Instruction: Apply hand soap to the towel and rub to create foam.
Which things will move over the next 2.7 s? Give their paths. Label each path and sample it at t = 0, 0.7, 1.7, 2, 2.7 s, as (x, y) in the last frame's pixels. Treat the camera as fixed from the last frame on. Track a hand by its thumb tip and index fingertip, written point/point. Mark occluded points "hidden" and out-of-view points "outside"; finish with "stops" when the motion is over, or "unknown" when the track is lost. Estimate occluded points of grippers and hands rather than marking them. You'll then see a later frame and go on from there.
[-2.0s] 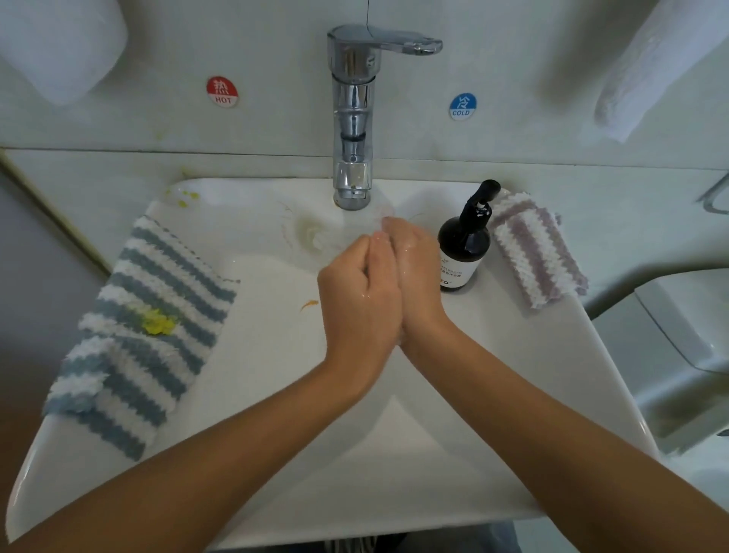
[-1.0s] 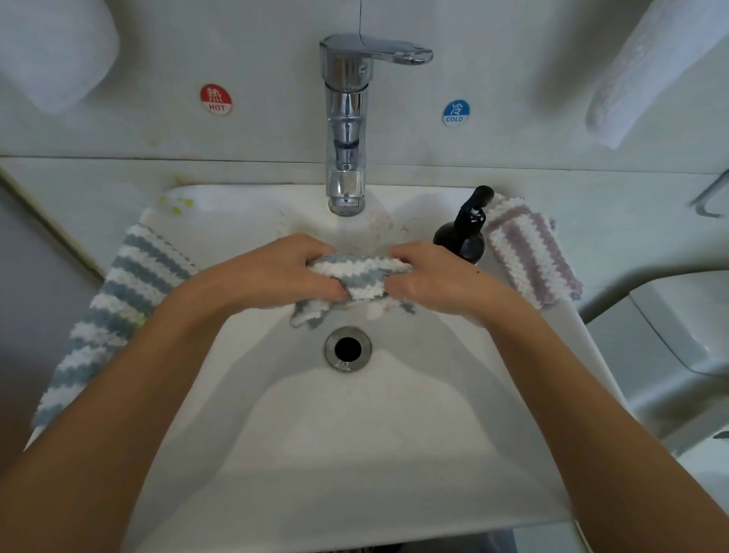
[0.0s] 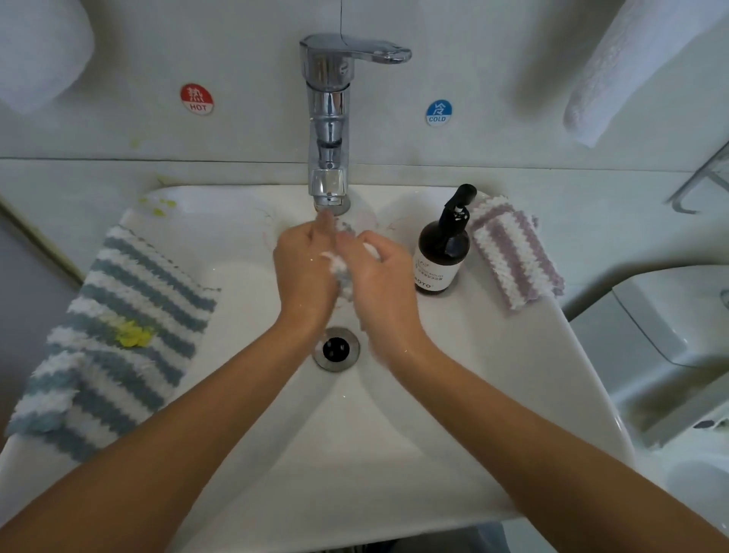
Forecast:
small grey-and-white striped towel: (342, 265) (346, 278) (368, 258) (357, 275) (336, 274)
left hand: (324, 208)/(341, 253) (331, 235)/(331, 268) (348, 243)/(352, 295) (337, 240)/(341, 287) (322, 231)/(320, 256)
right hand: (341, 226)/(343, 265) (337, 262)/(338, 281) (359, 213)/(362, 255) (342, 240)/(342, 268) (342, 257)/(344, 284)

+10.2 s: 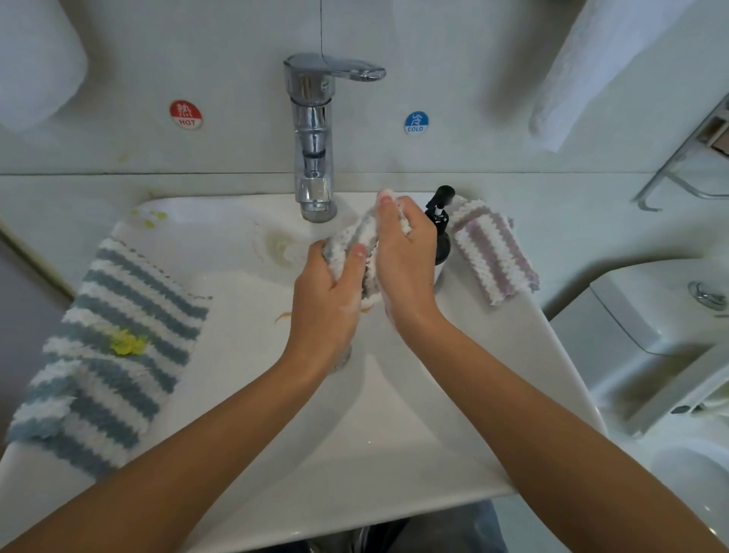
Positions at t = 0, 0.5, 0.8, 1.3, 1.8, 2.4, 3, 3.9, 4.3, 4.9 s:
small grey-and-white striped towel: (360, 245) (297, 253) (337, 257) (335, 255) (340, 261) (324, 267) (331, 268) (350, 260) (332, 268) (341, 256)
left hand: (357, 240)/(357, 240) (262, 215)/(273, 215) (315, 219)/(338, 234) (321, 229)/(335, 260) (327, 227)/(336, 263) (318, 246)/(319, 279) (310, 225)/(306, 222) (326, 237)/(325, 239) (287, 209)/(296, 222) (329, 223)/(322, 247)
right hand: (385, 194)/(389, 232) (308, 249)/(310, 245) (345, 209)/(347, 252) (339, 225)/(343, 255) (334, 245)/(339, 263) (325, 254)/(327, 266) (329, 228)/(323, 261) (342, 226)/(342, 229) (339, 220)/(357, 237) (371, 204)/(372, 235)

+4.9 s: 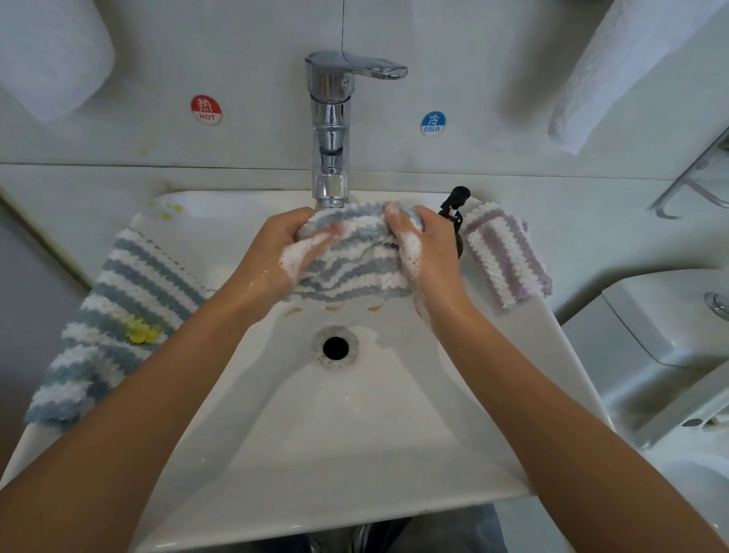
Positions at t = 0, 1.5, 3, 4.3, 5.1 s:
small grey-and-white striped towel: (354, 253) (336, 269) (327, 258) (367, 282) (377, 271)
left hand: (344, 221)/(336, 244) (320, 222)/(329, 255) (296, 206)/(284, 221) (345, 234)/(361, 260) (360, 232)/(372, 265)
right hand: (385, 202)/(385, 233) (348, 265)/(362, 284) (322, 266)/(326, 221) (367, 239)/(362, 242) (364, 233)/(376, 246)

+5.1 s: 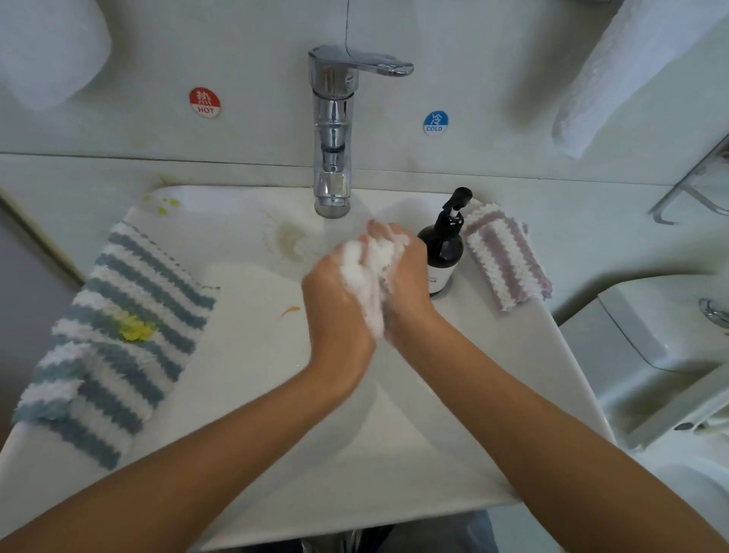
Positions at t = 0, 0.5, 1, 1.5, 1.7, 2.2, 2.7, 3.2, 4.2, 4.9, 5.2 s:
small grey-and-white striped towel: (377, 271) (365, 285) (364, 272) (353, 270) (346, 259) (323, 255) (319, 247) (339, 246) (375, 272) (381, 276) (381, 271)
left hand: (362, 231)/(373, 266) (345, 226)/(359, 258) (364, 221)/(368, 217) (361, 226)/(354, 235) (347, 216)/(331, 221) (286, 195)/(296, 195) (275, 196)/(285, 214) (313, 203)/(313, 211) (360, 235)/(352, 219) (382, 236)/(356, 264) (391, 241)/(374, 240)
right hand: (365, 232)/(377, 246) (352, 226)/(356, 254) (382, 197)/(391, 255) (354, 203)/(351, 238) (349, 214)/(353, 245) (333, 246)/(324, 235) (326, 273)/(339, 282) (341, 228)/(349, 218) (366, 224)/(368, 246) (389, 199)/(383, 232) (403, 185)/(413, 226)

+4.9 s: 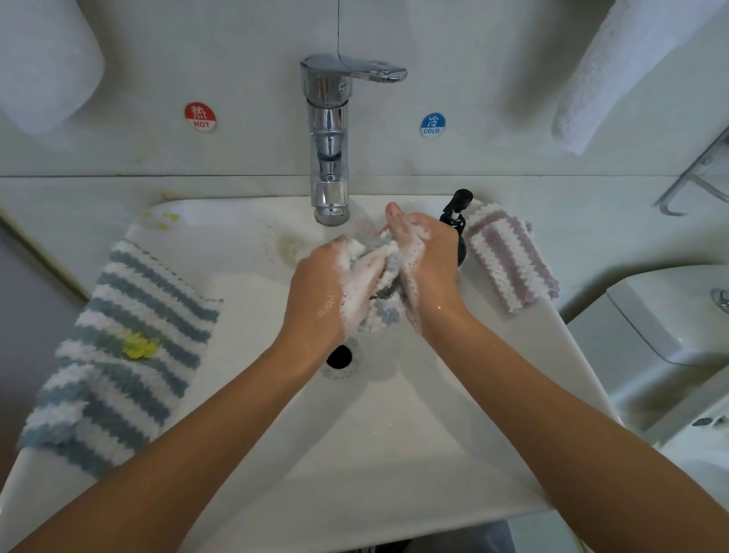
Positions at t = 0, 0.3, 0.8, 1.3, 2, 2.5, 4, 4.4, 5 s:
small grey-and-white striped towel: (384, 283) (383, 278) (385, 281) (365, 281) (318, 276) (315, 263) (363, 240) (359, 259) (378, 271)
left hand: (383, 242)/(358, 273) (392, 248)/(375, 248) (372, 233)/(366, 243) (352, 251)/(360, 283) (283, 203)/(283, 236) (292, 199)/(277, 231) (347, 214)/(349, 229) (334, 223)/(345, 253) (366, 252)/(365, 278)
right hand: (388, 205)/(384, 239) (402, 190)/(414, 231) (400, 204)/(410, 242) (361, 244)/(375, 255) (308, 246)/(319, 268) (330, 274)/(335, 284) (358, 208)/(377, 231) (364, 234)/(377, 259) (374, 224)/(395, 256)

